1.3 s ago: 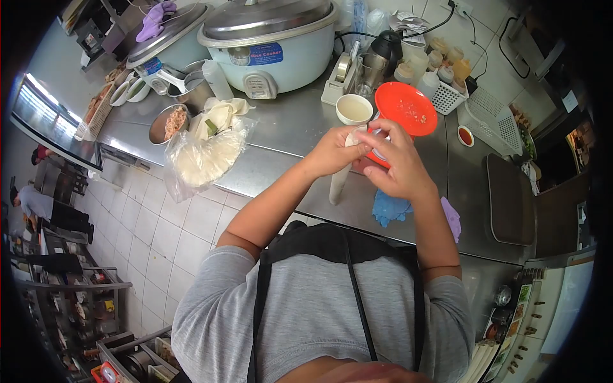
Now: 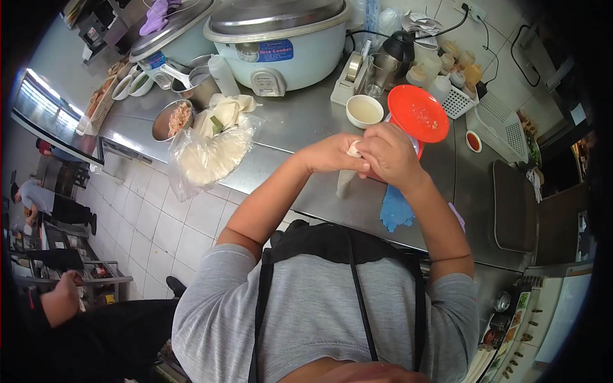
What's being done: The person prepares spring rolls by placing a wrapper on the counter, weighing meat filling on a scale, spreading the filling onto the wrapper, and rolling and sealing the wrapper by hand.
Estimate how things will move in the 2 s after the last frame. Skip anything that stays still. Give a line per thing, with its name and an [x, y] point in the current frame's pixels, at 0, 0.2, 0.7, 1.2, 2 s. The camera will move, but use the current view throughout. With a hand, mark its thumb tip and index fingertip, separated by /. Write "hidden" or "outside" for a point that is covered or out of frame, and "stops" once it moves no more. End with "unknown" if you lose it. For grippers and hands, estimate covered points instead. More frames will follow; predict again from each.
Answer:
rolled spring roll: [347, 172] [343, 167] [348, 151] [346, 165] [383, 251]
left hand: [371, 165]/[375, 160] [368, 160]/[368, 153] [365, 148]/[358, 144] [375, 148]/[371, 148] [407, 184]/[416, 214]
right hand: [364, 152]/[366, 145] [368, 153]/[367, 146] [366, 147]/[360, 140] [369, 162]/[369, 137] [373, 251]/[378, 235]

